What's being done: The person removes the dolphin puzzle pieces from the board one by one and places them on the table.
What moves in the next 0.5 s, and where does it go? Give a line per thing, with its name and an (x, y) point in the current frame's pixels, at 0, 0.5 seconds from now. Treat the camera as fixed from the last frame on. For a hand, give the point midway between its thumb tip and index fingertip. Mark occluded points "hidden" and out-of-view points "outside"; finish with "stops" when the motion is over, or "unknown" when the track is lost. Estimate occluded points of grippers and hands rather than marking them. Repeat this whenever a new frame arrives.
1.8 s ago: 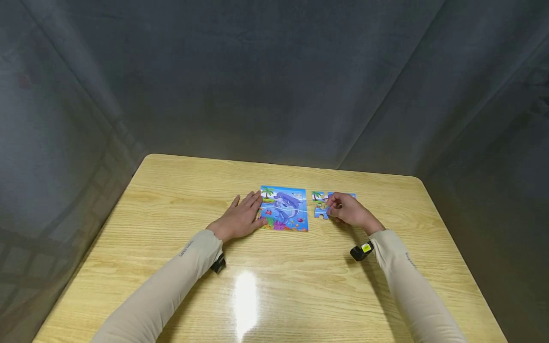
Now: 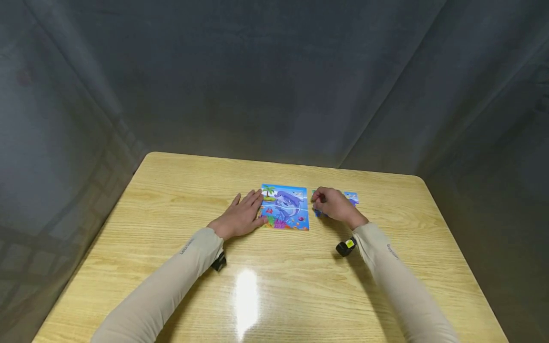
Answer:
right hand: (317, 205) (292, 208)

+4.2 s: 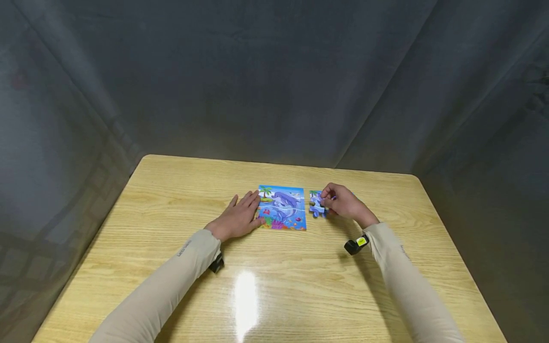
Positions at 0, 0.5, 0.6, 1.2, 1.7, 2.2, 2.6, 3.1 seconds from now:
puzzle piece with dolphin belly: (318, 205) (330, 208) (333, 209) (339, 211) (339, 211) (338, 212) (337, 211) hidden
right hand: (326, 201) (340, 205) (343, 205) (349, 208) (348, 209) stops

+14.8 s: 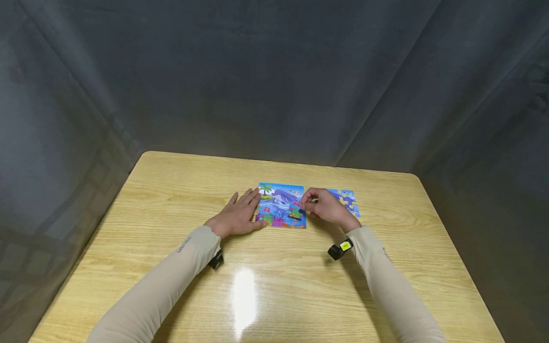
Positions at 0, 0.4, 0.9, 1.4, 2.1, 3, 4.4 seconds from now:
corner puzzle piece with red fish and green coral: (295, 212) (310, 213) (318, 218) (323, 225) (322, 223) (321, 225) hidden
right hand: (305, 207) (319, 209) (329, 215) (333, 222) (330, 222) (329, 224) (305, 216)

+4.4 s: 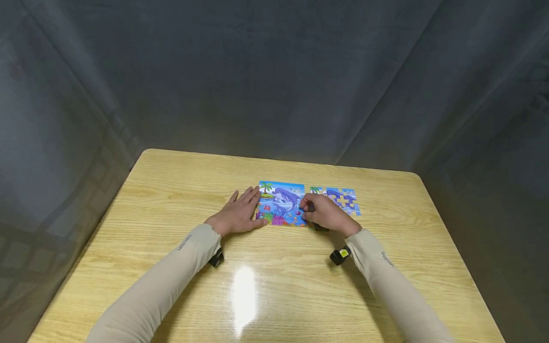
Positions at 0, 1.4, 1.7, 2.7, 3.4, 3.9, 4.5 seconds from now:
puzzle piece with dolphin tail and pink coral: (281, 218) (281, 218) (281, 218) (280, 218) (281, 214) (293, 211) (324, 212)
right hand: (305, 214) (288, 218) (288, 218) (287, 218) (290, 213) (305, 208) (334, 210)

